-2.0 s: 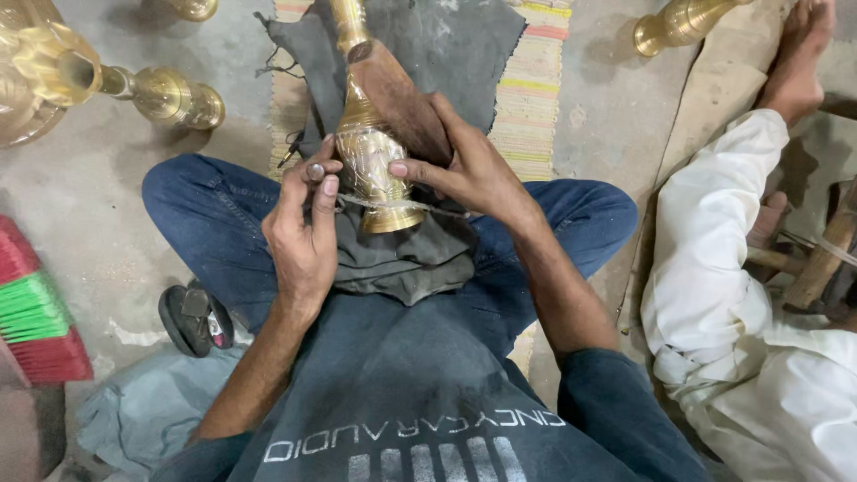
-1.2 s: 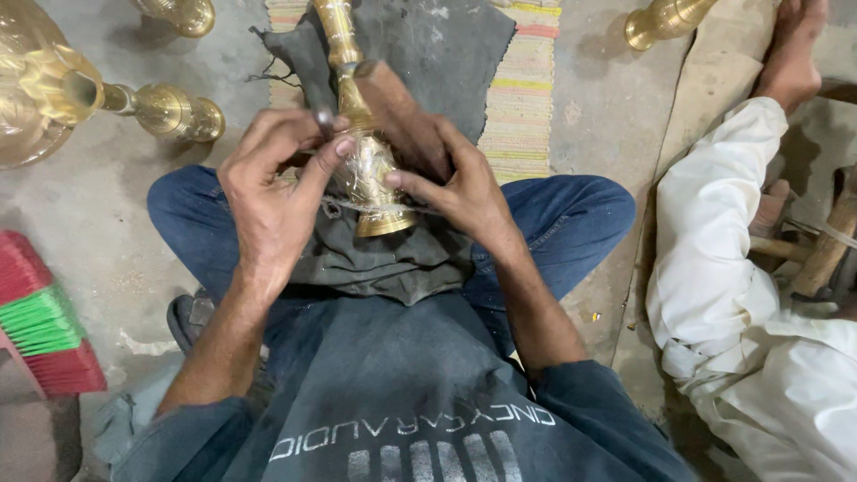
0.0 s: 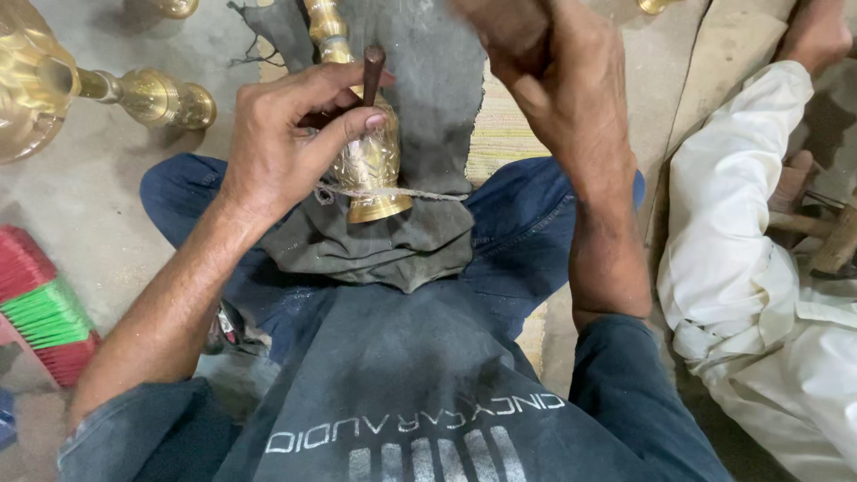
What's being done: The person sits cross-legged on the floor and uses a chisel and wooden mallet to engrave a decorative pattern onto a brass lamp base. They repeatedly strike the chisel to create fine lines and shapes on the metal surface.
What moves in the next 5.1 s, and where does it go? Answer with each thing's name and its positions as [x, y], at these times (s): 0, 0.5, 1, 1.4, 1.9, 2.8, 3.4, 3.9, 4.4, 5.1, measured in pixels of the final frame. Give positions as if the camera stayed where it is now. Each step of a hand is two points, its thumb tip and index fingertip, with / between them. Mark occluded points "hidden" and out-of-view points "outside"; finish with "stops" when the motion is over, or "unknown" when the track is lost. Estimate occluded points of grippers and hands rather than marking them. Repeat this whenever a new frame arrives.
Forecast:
dark metal chisel: [370, 86] [370, 89] [368, 82] [367, 82] [370, 81] [372, 79] [370, 80] [383, 74] [378, 78] [372, 78]
wooden block mallet: [509, 27] [453, 43] [520, 29] [504, 31] [455, 27] [462, 28] [470, 22] [471, 15] [458, 30] [500, 19]
right hand: [497, 62]/[518, 18] [503, 75]/[513, 34] [498, 58]/[524, 7] [503, 69]/[510, 10] [498, 60]/outside [515, 64]/[516, 9] [507, 61]/[512, 15] [510, 48]/outside [501, 54]/[517, 1] [491, 44]/outside

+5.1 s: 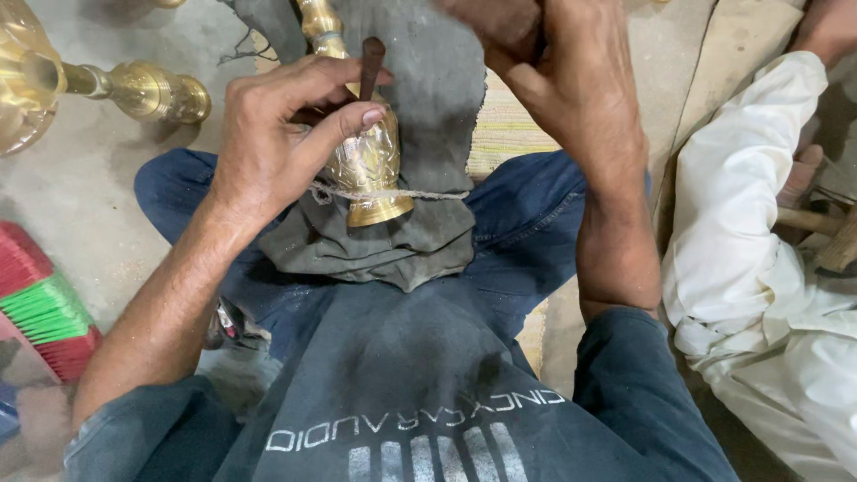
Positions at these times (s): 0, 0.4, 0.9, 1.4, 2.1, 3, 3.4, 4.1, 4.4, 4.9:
wooden block mallet: [498, 20] [474, 21] [475, 21] [453, 33] [508, 27] [445, 34] [469, 17] [475, 22] [451, 32] [441, 29]
right hand: [489, 45]/outside [492, 49]/outside [502, 49]/outside [498, 66]/[513, 16] [503, 64]/[505, 0] [496, 63]/outside [511, 52]/[530, 2] [495, 50]/outside [497, 62]/[513, 3] [505, 62]/[509, 2]

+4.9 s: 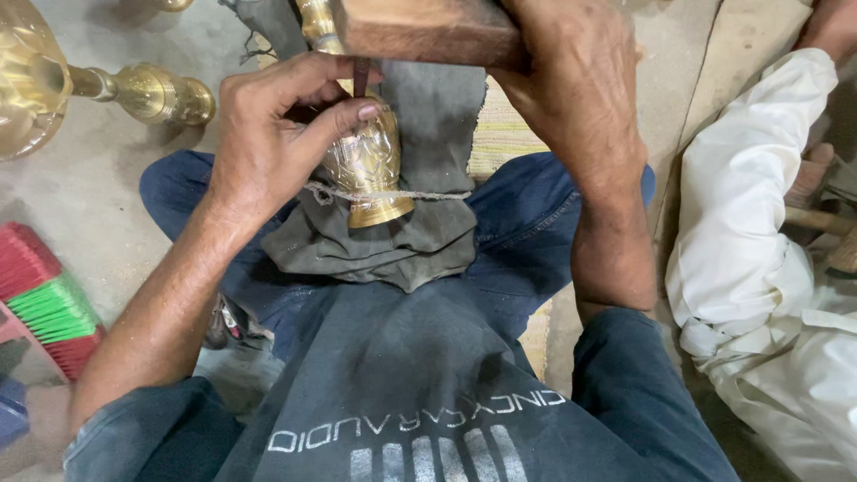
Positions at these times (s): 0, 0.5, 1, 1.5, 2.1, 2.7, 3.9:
wooden block mallet: [438, 31] [458, 23] [526, 20] [495, 23] [500, 20] [429, 27] [505, 24]
right hand: [503, 63]/[505, 3] [496, 61]/[505, 1] [505, 49]/[520, 1] [504, 58]/[514, 9] [496, 54]/[513, 6] [487, 49]/[508, 2] [489, 46]/[512, 1]

